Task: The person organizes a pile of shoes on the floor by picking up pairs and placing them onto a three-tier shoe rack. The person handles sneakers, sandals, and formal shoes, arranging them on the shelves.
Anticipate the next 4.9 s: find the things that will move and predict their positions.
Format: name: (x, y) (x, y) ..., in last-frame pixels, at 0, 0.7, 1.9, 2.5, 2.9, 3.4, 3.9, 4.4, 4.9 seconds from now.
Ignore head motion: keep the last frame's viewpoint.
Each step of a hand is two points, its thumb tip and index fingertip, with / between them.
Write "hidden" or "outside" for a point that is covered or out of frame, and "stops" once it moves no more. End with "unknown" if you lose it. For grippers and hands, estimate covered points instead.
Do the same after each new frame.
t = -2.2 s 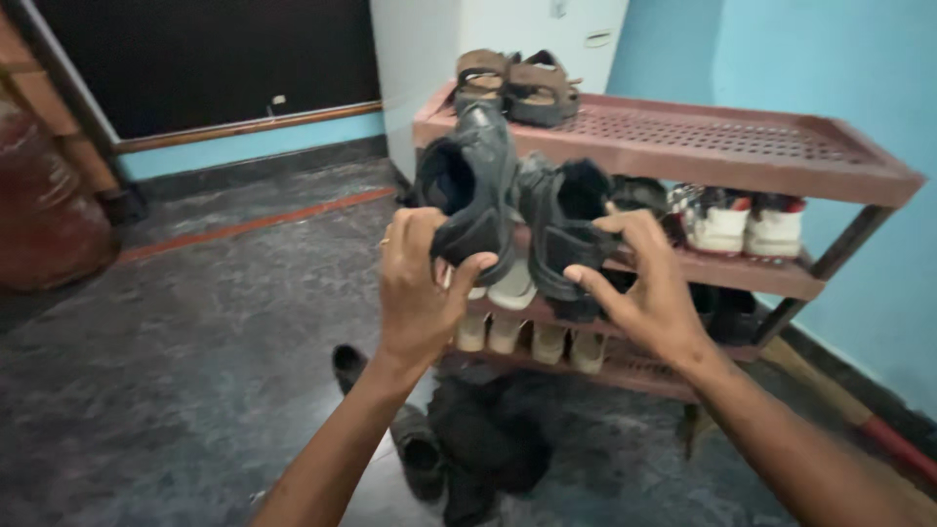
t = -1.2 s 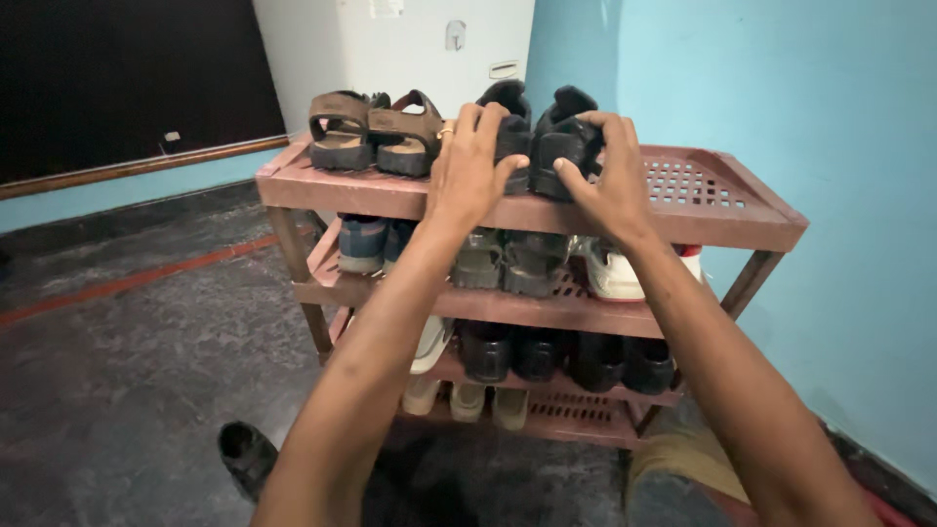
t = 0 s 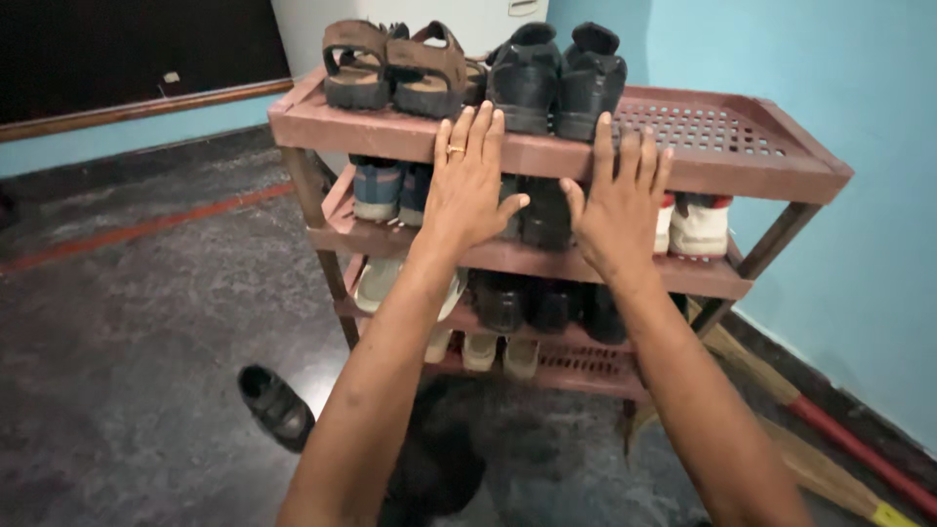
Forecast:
black formal shoe with strap: (275, 407) (275, 407) (275, 407) (272, 407) (287, 406) (309, 420) (315, 431) (317, 432) (322, 427)
black formal shoe with strap: (305, 488) (305, 488) (305, 488) (340, 437) (341, 423) (342, 422) (346, 418) stops
left hand: (526, 199)/(495, 108) (458, 298)/(451, 265) (330, 437)/(330, 432) (269, 415)/(265, 389) (277, 404)/(276, 401) (337, 426)/(326, 438) (360, 445)/(336, 440) (364, 446)/(337, 445) (359, 447)/(346, 442)
right hand: (562, 184)/(610, 116) (462, 291)/(453, 242) (347, 511)/(336, 475) (372, 489)/(377, 473) (374, 477)/(377, 462) (373, 478)/(375, 463) (374, 476)/(374, 458) (375, 475)/(372, 453) (375, 463)/(370, 450)

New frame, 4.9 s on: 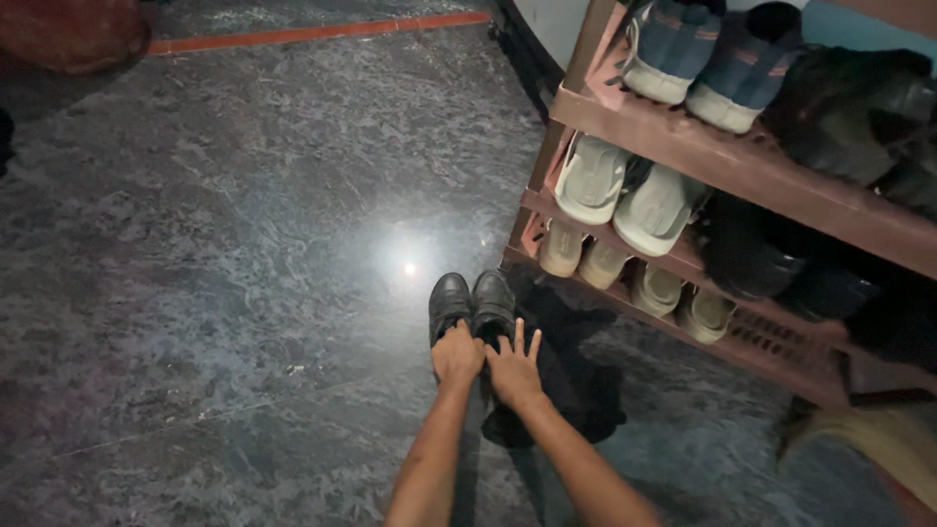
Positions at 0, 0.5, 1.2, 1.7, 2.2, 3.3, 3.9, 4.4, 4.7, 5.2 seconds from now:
black formal shoe with strap: (449, 310) (439, 288) (653, 98) hidden hidden outside outside outside outside outside
black formal shoe with strap: (493, 309) (487, 282) (760, 110) hidden hidden hidden outside outside outside outside
left hand: (476, 341)/(461, 329) (470, 320)/(453, 312) (675, 204)/(632, 200) outside outside outside outside outside outside outside
right hand: (490, 362)/(485, 346) (498, 347)/(488, 331) (679, 296)/(693, 256) outside outside unknown

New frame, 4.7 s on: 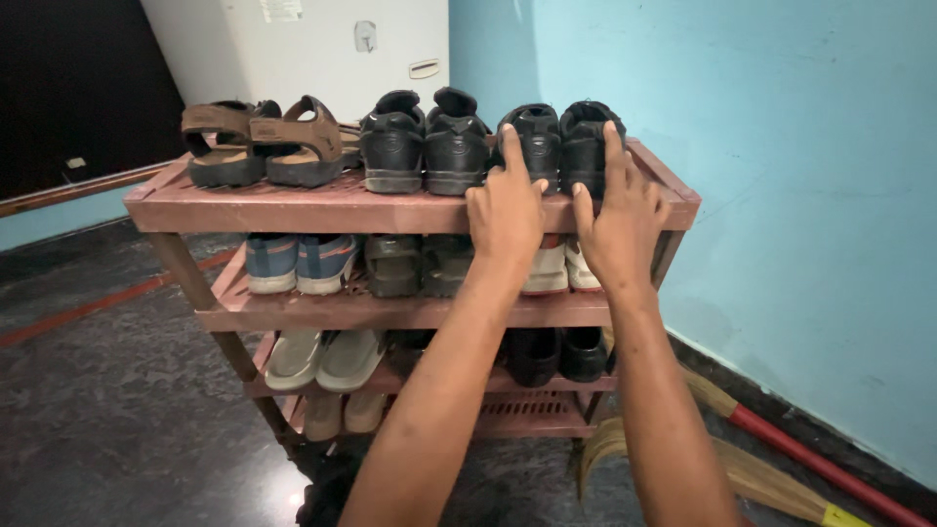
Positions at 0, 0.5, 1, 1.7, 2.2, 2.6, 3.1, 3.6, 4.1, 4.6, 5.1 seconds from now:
black formal shoe with strap: (589, 148) (588, 167) stops
pink plastic shoe rack: (417, 305) (417, 305) (417, 305) (417, 305) (434, 310) (434, 306) (434, 306) (440, 304) (446, 282) (457, 266) (467, 257)
left hand: (542, 185)/(500, 127) (535, 213)/(535, 193) (527, 222)/(527, 189) (394, 317)/(392, 275) (365, 341)/(357, 291) (362, 345)/(352, 293) (375, 352)/(346, 293) (371, 348)/(355, 286) (384, 308)/(376, 255) (390, 277)/(394, 226) (396, 264)/(378, 204)
right hand: (577, 192)/(615, 129) (565, 214)/(598, 162) (560, 220)/(587, 171) (525, 285)/(536, 235) (506, 329)/(490, 296) (516, 317)/(499, 287) (516, 316)/(496, 287) (523, 319)/(501, 288) (529, 314)/(502, 277) (520, 299)/(505, 267) (515, 297)/(500, 260)

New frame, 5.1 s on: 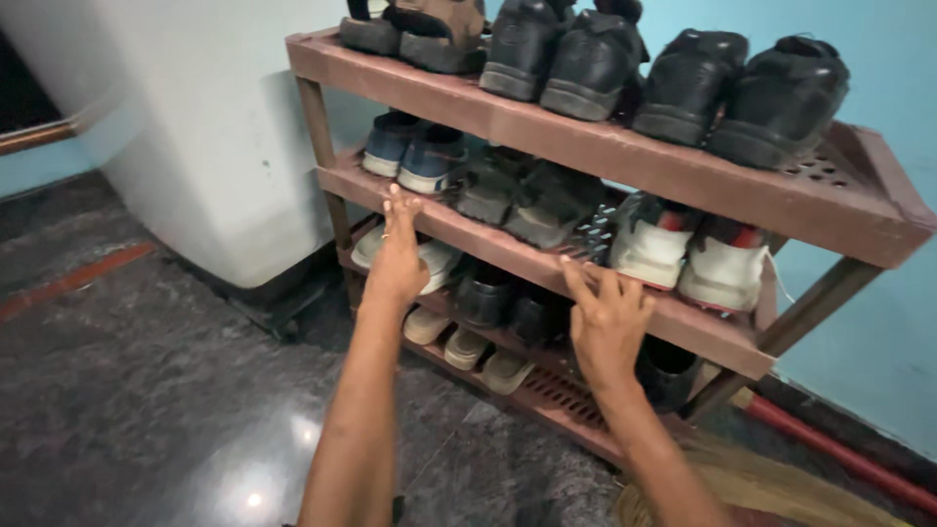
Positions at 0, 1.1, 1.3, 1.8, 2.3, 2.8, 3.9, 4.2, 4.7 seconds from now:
pink plastic shoe rack: (534, 258) (561, 281) (561, 281) (561, 281) (561, 281) (561, 281) (562, 212) (586, 212) (600, 151)
black cloth: outside outside outside outside outside outside (615, 216) (620, 188) (613, 119)
left hand: (414, 263)/(392, 186) (431, 397)/(437, 335) (405, 450)/(407, 389) outside outside (543, 384)/(527, 356) (556, 186)/(601, 66) (566, 223)/(617, 103) (606, 216)/(612, 109)
right hand: (581, 305)/(565, 259) (572, 339)/(559, 293) (501, 419)/(484, 387) outside outside/(449, 518) (695, 258)/(692, 204) (734, 100)/(745, 103) (760, 140)/(765, 118) (761, 172)/(745, 132)

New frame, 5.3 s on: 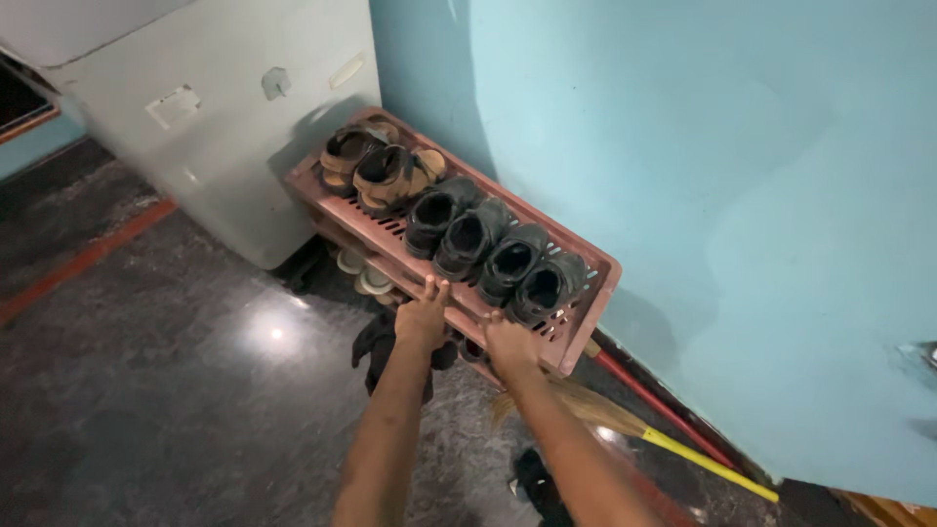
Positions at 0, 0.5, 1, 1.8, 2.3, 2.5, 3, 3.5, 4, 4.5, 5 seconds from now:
black cloth: (398, 348) (399, 360) (395, 348) (397, 356) (399, 353) (402, 351) (396, 356) (398, 354) (396, 356) (427, 353) (426, 355)
left hand: (438, 340)/(443, 282) (446, 346)/(443, 284) (433, 338)/(447, 284) (443, 336)/(449, 290) (437, 342)/(444, 295) (441, 337)/(444, 294) (447, 337)/(445, 297) (435, 335)/(445, 292) (437, 336)/(441, 289) (437, 319)/(441, 292) (410, 300)/(404, 271)
right hand: (487, 333)/(490, 320) (473, 343)/(477, 334) (483, 340)/(485, 331) (540, 299)/(546, 309) (510, 278)/(537, 300) (515, 282)/(539, 297) (529, 275)/(547, 287) (517, 278)/(539, 291) (519, 283)/(538, 289) (465, 331)/(474, 290) (434, 359)/(448, 317)

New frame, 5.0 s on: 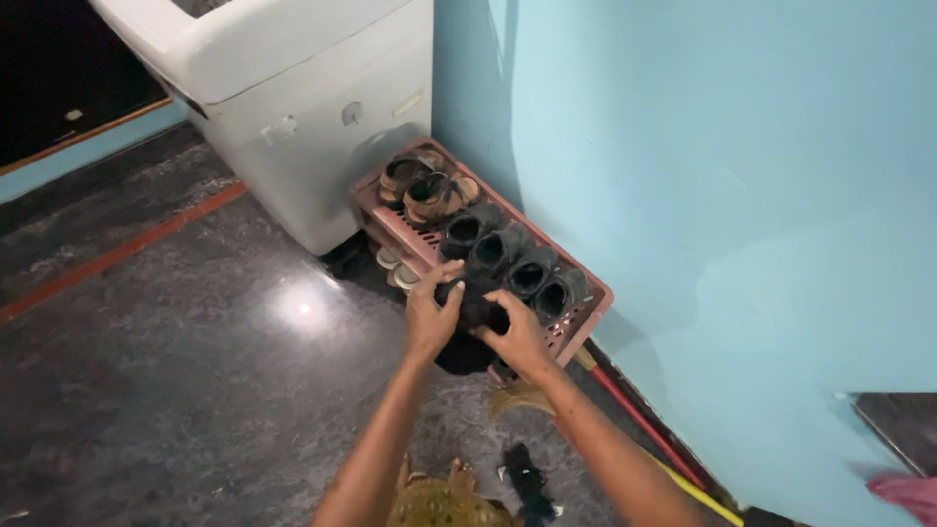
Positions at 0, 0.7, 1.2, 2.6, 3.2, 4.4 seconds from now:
black cloth: (468, 325) (395, 242) (226, 98) (208, 60) stops
left hand: (459, 283)/(457, 260) (400, 266)/(382, 207) (223, 90)/(182, 48) (285, 97)/(281, 84) (432, 232)/(428, 219) (443, 264)/(403, 230)
right hand: (472, 331)/(486, 300) (380, 212)/(395, 215) (266, 111)/(280, 77) (306, 119)/(302, 88) (470, 254)/(479, 238) (506, 330)/(498, 293)

